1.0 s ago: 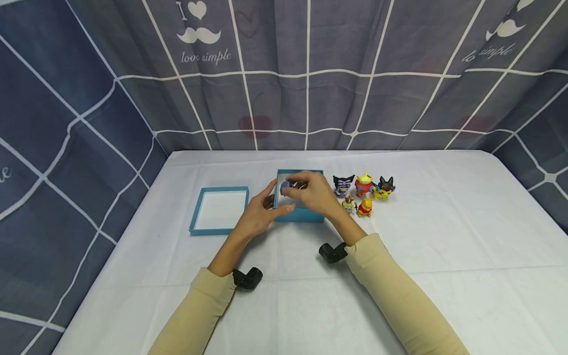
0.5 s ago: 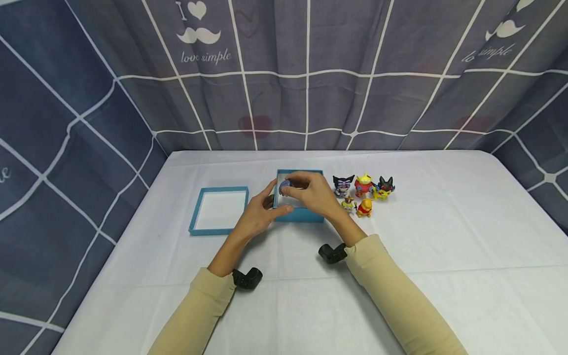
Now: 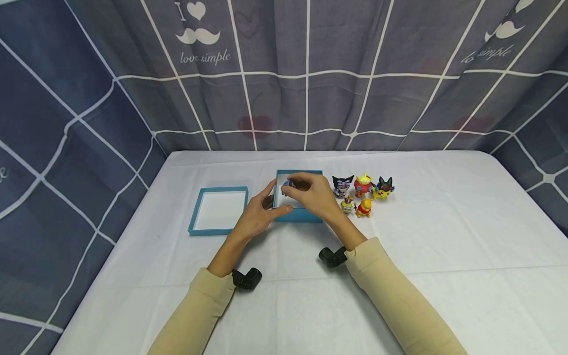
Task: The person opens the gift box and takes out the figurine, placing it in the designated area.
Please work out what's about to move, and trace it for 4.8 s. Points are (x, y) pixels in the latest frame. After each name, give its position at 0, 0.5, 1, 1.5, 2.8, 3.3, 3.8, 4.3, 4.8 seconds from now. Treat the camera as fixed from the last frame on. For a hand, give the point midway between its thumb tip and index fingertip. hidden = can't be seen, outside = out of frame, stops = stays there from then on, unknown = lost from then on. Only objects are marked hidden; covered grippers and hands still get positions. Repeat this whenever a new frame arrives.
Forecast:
small blue figurine: (288, 185) (289, 184) (289, 185) (306, 187) (377, 196) (384, 202) stops
right hand: (282, 184) (282, 184) (283, 186) (301, 187) (374, 194) (384, 199) (382, 201) stops

